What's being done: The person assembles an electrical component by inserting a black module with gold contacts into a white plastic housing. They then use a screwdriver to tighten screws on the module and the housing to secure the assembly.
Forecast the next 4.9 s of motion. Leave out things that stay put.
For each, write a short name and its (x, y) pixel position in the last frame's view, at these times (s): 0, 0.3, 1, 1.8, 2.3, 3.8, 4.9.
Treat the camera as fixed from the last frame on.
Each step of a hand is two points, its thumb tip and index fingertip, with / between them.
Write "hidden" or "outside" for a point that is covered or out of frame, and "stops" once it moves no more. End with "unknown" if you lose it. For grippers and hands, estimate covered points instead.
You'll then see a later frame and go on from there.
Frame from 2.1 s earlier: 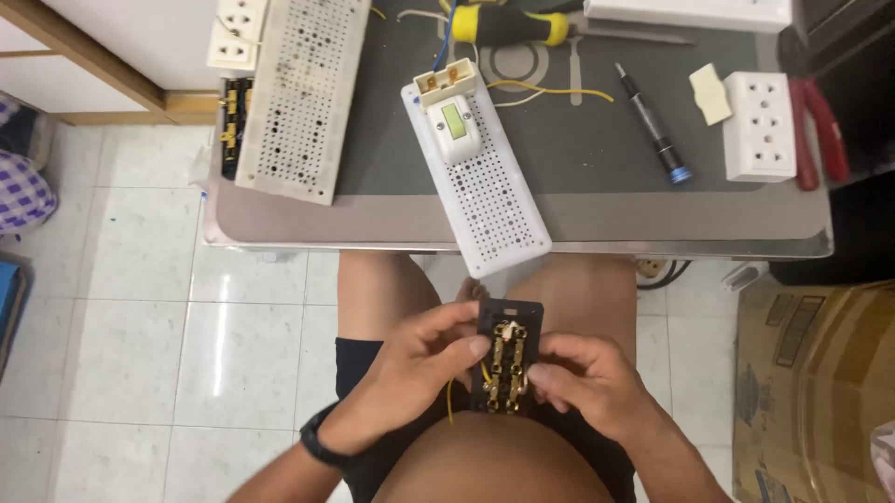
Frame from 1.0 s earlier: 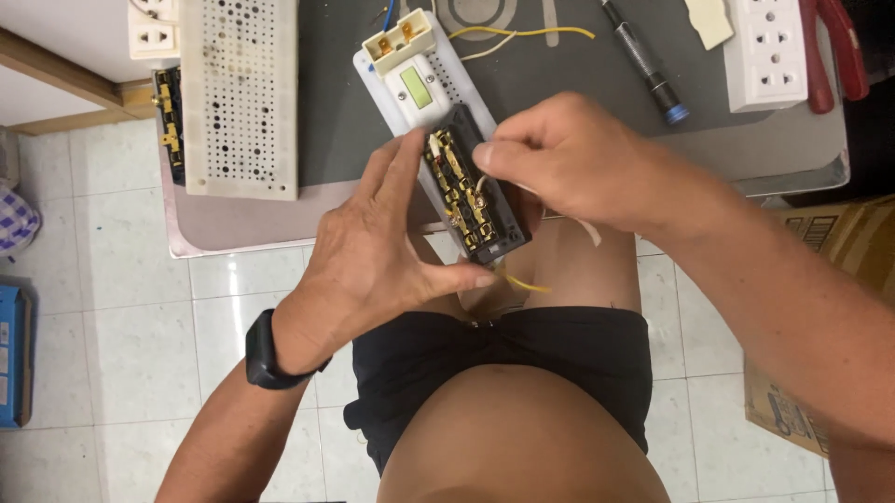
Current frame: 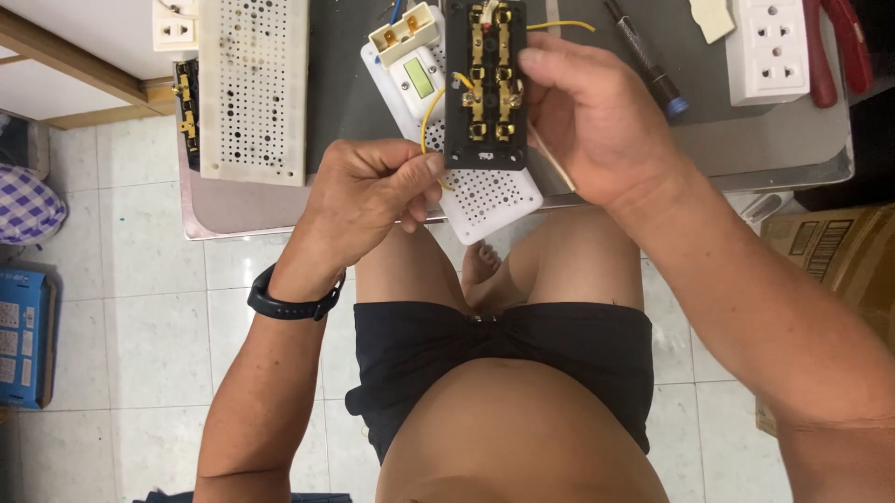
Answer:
black socket module with gold contacts: (485, 84) (482, 82) (492, 81) (476, 136) (442, 126) (443, 142) (459, 113)
white perforated housing with green switch: (446, 129) (446, 129) (446, 129) (446, 129) (446, 129) (446, 129) (464, 116)
left hand: (443, 159)/(440, 195) (431, 147)/(438, 184) (437, 156)/(434, 201) (484, 227)/(511, 47) (467, 205)/(440, 31) (466, 226)/(449, 52) (479, 184)/(477, 40)
right hand: (521, 59)/(489, 63) (523, 52)/(491, 61) (532, 58)/(508, 59) (496, 106)/(465, 91) (501, 179)/(491, 192) (493, 157)/(484, 162) (534, 199)/(512, 188)

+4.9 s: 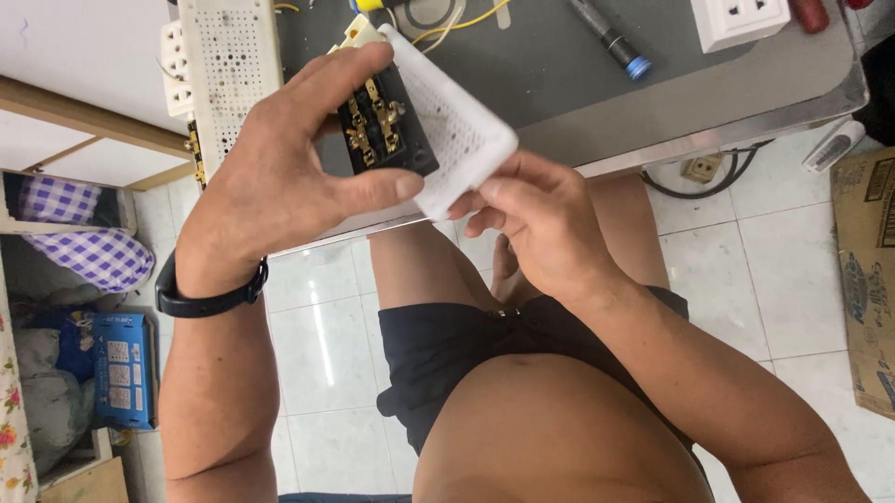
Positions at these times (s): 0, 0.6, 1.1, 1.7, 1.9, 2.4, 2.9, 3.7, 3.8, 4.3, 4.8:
black socket module with gold contacts: (382, 120) (389, 112) (427, 161) (431, 179) (426, 189) (434, 195) (418, 201) (420, 185) (422, 187) (425, 176) (437, 189)
white perforated housing with green switch: (427, 119) (419, 121) (413, 145) (403, 145) (408, 147) (419, 146) (406, 147) (387, 141) (390, 139) (396, 134) (398, 135)
left hand: (413, 181)/(385, 50) (428, 154)/(389, 36) (462, 198)/(411, 99) (474, 234)/(416, 142) (452, 246)/(418, 157) (477, 253)/(428, 159) (434, 261)/(424, 175) (438, 249)/(406, 165) (436, 249)/(411, 180) (474, 253)/(406, 152) (473, 255)/(421, 157)
right hand: (486, 186)/(465, 180) (418, 178)/(410, 189) (445, 241)/(442, 256) (475, 262)/(472, 243) (487, 229)/(473, 253) (468, 220)/(466, 247) (490, 225)/(484, 269) (492, 220)/(476, 252) (489, 223)/(476, 246) (487, 219)/(471, 239) (484, 226)/(465, 221)

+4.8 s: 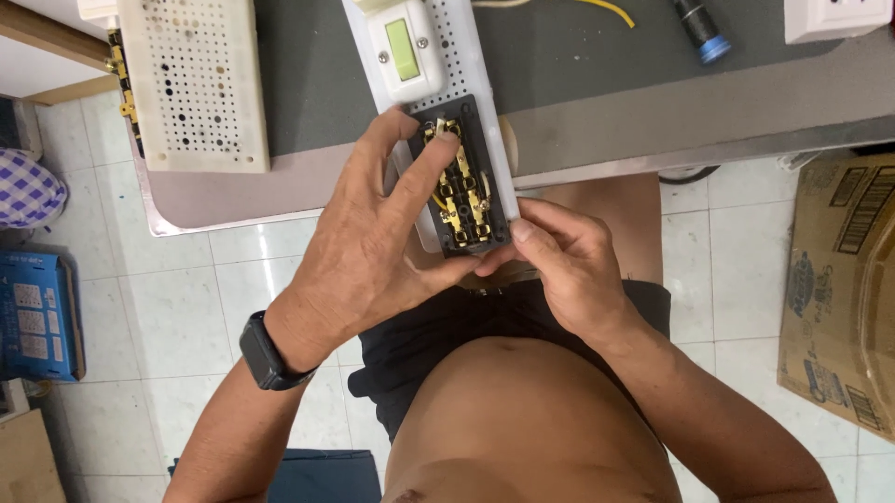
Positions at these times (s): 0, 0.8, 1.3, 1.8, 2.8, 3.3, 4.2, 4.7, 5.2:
black socket module with gold contacts: (460, 177) (457, 164) (446, 165) (450, 166) (459, 157) (457, 158) (462, 131) (462, 134) (463, 139)
white perforated housing with green switch: (436, 112) (448, 105) (454, 100) (457, 101) (453, 90) (454, 95) (451, 74) stops
left hand: (489, 256)/(452, 139) (497, 256)/(449, 146) (471, 245)/(443, 147) (485, 243)/(448, 148) (484, 240)/(461, 147) (469, 236)/(454, 145) (472, 213)/(454, 130) (470, 215)/(440, 106) (473, 218)/(445, 110)
right hand: (510, 226)/(481, 213) (517, 229)/(485, 211) (524, 225)/(491, 222) (525, 225)/(493, 222) (516, 223)/(498, 236) (512, 217)/(498, 239) (532, 190)/(531, 236) (516, 205)/(522, 253) (556, 188)/(560, 241)

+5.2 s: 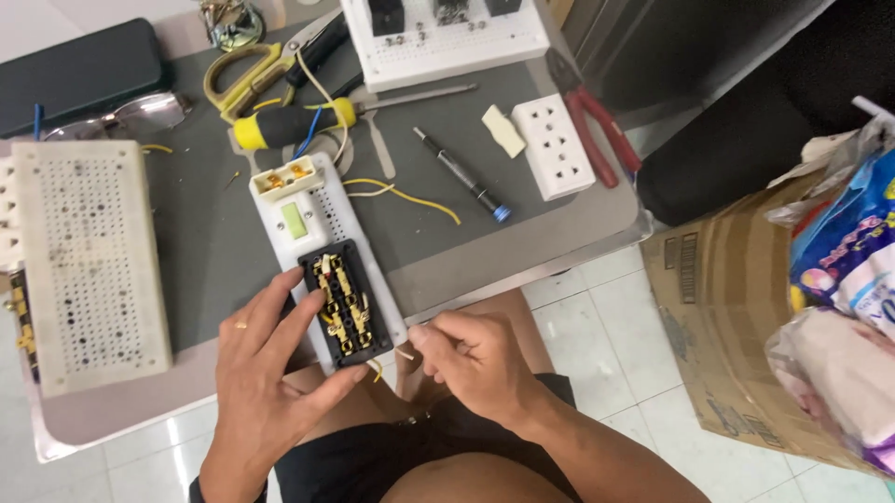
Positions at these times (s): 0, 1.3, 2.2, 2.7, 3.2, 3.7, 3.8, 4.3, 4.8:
black socket module with gold contacts: (345, 303) (335, 303) (344, 295) (349, 294) (349, 294) (325, 280) (330, 273) (325, 282) (330, 289)
white perforated housing with green switch: (329, 261) (321, 261) (330, 256) (337, 255) (337, 255) (333, 238) (341, 229) (324, 207) (309, 207)
slim black screwdriver with blue cap: (461, 175) (485, 190) (506, 175) (485, 170) (489, 226) (382, 290) (394, 283) (395, 293) (377, 311)
left hand: (364, 365)/(321, 293) (329, 381)/(302, 300) (358, 360)/(327, 298) (349, 374)/(287, 286) (342, 194)/(237, 154) (298, 190)/(237, 134) (302, 187)/(233, 124) (330, 172)/(287, 173) (318, 198)/(236, 172)
right hand: (415, 332)/(433, 369) (524, 165)/(517, 139) (519, 202)/(527, 190) (498, 170)/(515, 160) (470, 204)/(466, 194) (349, 329)/(348, 337) (359, 319)/(358, 329) (348, 305)/(347, 308) (343, 292)/(326, 304)

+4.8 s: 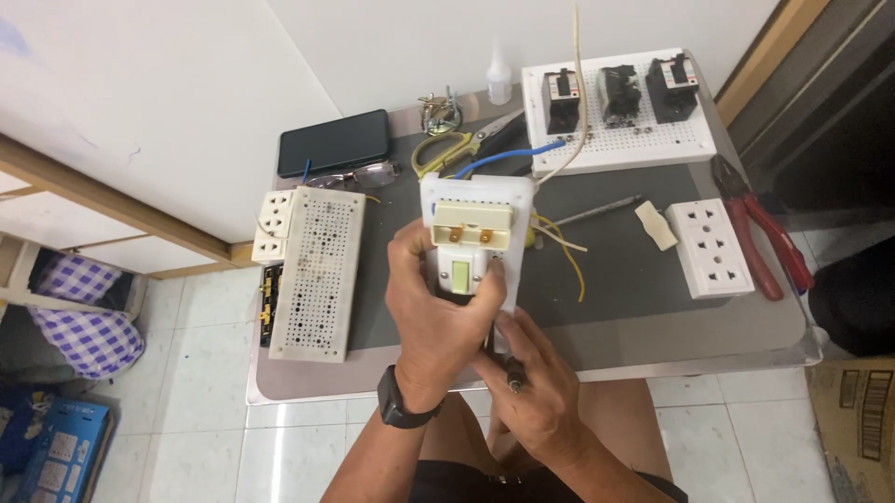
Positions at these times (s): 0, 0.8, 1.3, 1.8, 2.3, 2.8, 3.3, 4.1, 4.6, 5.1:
black socket module with gold contacts: (473, 337) (475, 346) (461, 340) (449, 347) (451, 355) (479, 332) stops
white perforated housing with green switch: (473, 268) (463, 280) (445, 285) (439, 301) (431, 322) (462, 298) stops
slim black screwdriver with blue cap: (508, 366) (535, 364) (526, 362) (516, 342) (505, 334) (535, 321) (581, 316) (450, 221) (444, 225) (432, 227)
left hand: (490, 268)/(442, 240) (477, 255)/(429, 251) (471, 270)/(383, 228) (396, 274)/(384, 251) (400, 304)/(372, 279) (444, 288)/(419, 270) (504, 345)/(429, 267) (475, 325)/(432, 265) stops
right hand: (482, 342)/(468, 349) (495, 369)/(485, 369) (482, 383)/(467, 378) (476, 393)/(465, 382) (483, 398)/(472, 381) (512, 377)/(505, 359) (558, 326)/(560, 289) (459, 154)/(429, 172) (439, 173)/(418, 181) (423, 169)/(405, 182)

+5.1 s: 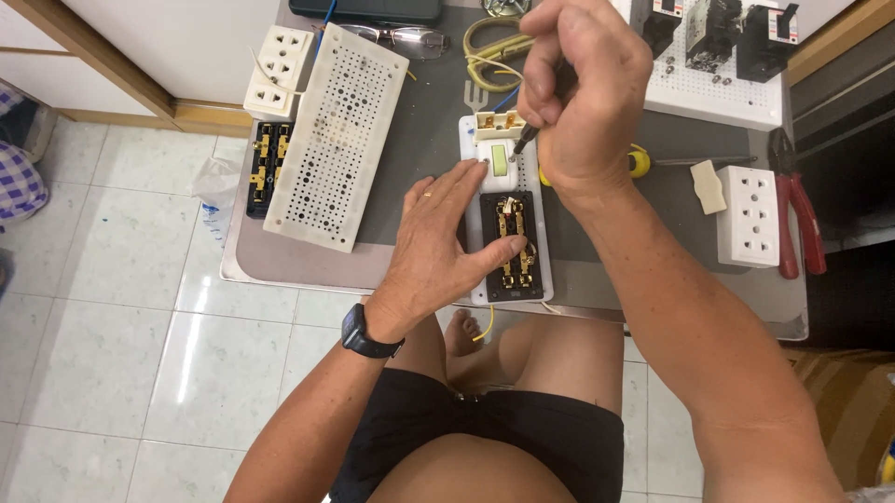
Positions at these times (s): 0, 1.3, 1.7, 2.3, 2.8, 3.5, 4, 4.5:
slim black screwdriver with blue cap: (543, 106) (523, 114) (526, 104) (530, 87) (534, 72) (538, 92) (544, 102) (547, 104)
right hand: (568, 21)/(527, 35) (502, 16)/(484, 49) (536, 12)/(502, 43) (498, 31)/(499, 100) (514, 10)/(525, 73) (524, 17)/(555, 33) (561, 84)/(526, 56) (557, 77)/(518, 62)

